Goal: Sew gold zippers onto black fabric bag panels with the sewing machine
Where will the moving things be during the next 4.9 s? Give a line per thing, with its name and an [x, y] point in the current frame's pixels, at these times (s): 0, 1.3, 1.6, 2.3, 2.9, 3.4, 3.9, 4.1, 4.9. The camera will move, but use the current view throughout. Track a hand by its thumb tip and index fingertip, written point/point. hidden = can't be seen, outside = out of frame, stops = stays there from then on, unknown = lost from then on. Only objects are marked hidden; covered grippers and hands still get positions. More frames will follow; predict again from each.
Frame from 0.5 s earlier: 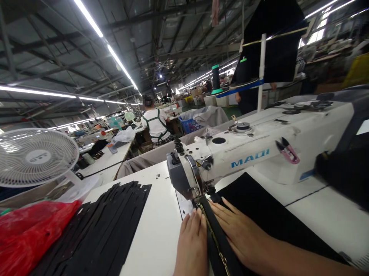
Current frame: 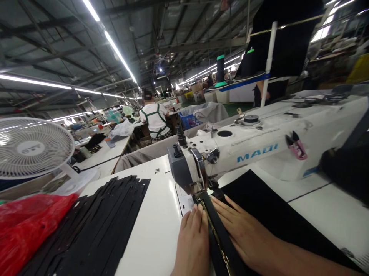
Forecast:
black fabric panel with gold zipper: [254, 219] [263, 237] [261, 229] [242, 204] [242, 204] [244, 208] [244, 208] [241, 211] [240, 198]
left hand: [202, 228]/[208, 213] [212, 260]/[219, 246] [211, 247]/[218, 242] [198, 220]/[208, 216] [213, 254]/[221, 239] [221, 256]/[222, 254] [212, 249]/[211, 244] [205, 247]/[214, 235] [204, 232]/[214, 226]

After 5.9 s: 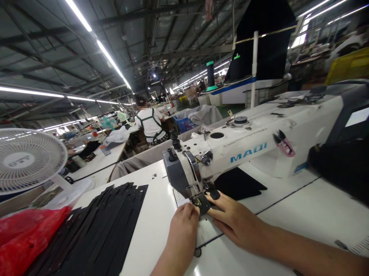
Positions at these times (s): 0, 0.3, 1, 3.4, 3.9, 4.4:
black fabric panel with gold zipper: [228, 187] [229, 187] [226, 187] [246, 222] [254, 223] [249, 236]
left hand: [196, 215]/[201, 213] [197, 218]/[202, 217] [194, 211]/[199, 214] [244, 264]/[253, 253] [250, 253]/[254, 226] [194, 224]/[199, 216]
right hand: [216, 219]/[203, 215] [210, 212]/[200, 213] [206, 207]/[195, 210] unknown

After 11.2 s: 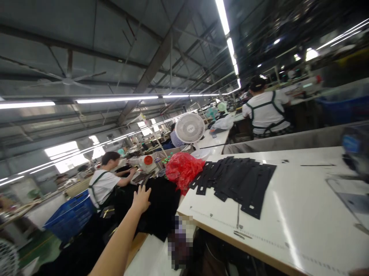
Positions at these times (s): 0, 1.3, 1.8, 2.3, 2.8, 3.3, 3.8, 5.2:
left hand: [149, 197]/[154, 186] outside outside outside outside outside outside outside

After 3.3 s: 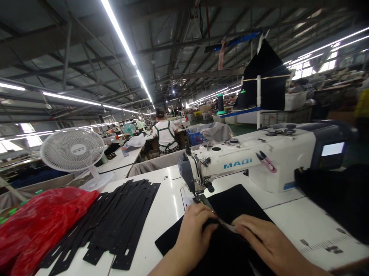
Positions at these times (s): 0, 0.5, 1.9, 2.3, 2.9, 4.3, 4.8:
black fabric panel with gold zipper: [226, 228] [232, 228] [239, 229] [242, 233] [239, 235] [238, 231] [239, 229]
left hand: [212, 227]/[219, 221] [223, 238]/[224, 225] [197, 218]/[207, 207] [198, 221]/[203, 218] [196, 219]/[201, 204] [197, 220]/[208, 210] [200, 229]/[209, 214]
right hand: [237, 226]/[237, 241] [235, 220]/[234, 236] [226, 186]/[225, 186] [239, 176]/[240, 187] [215, 201]/[209, 197] [211, 223]/[207, 217] [213, 221]/[209, 222]

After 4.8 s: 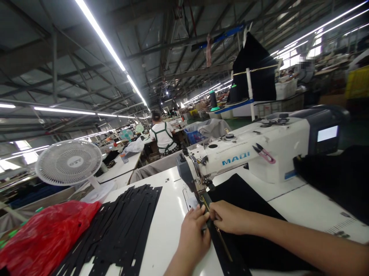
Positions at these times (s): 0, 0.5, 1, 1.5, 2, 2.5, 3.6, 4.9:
black fabric panel with gold zipper: [245, 226] [248, 228] [242, 216] [235, 203] [232, 199] [233, 197] [232, 198] [228, 193]
left hand: [205, 230]/[214, 214] [207, 232]/[216, 221] [206, 224]/[216, 219] [201, 213]/[210, 209] [202, 218]/[211, 210] [206, 229]/[211, 215] [204, 229]/[212, 214] [207, 219]/[212, 224]
right hand: [218, 220]/[214, 222] [235, 258]/[220, 252] [232, 244]/[218, 244] [221, 220]/[209, 221] [219, 222]/[206, 218] [212, 200]/[210, 199] [217, 216]/[207, 215] [260, 180]/[267, 189]

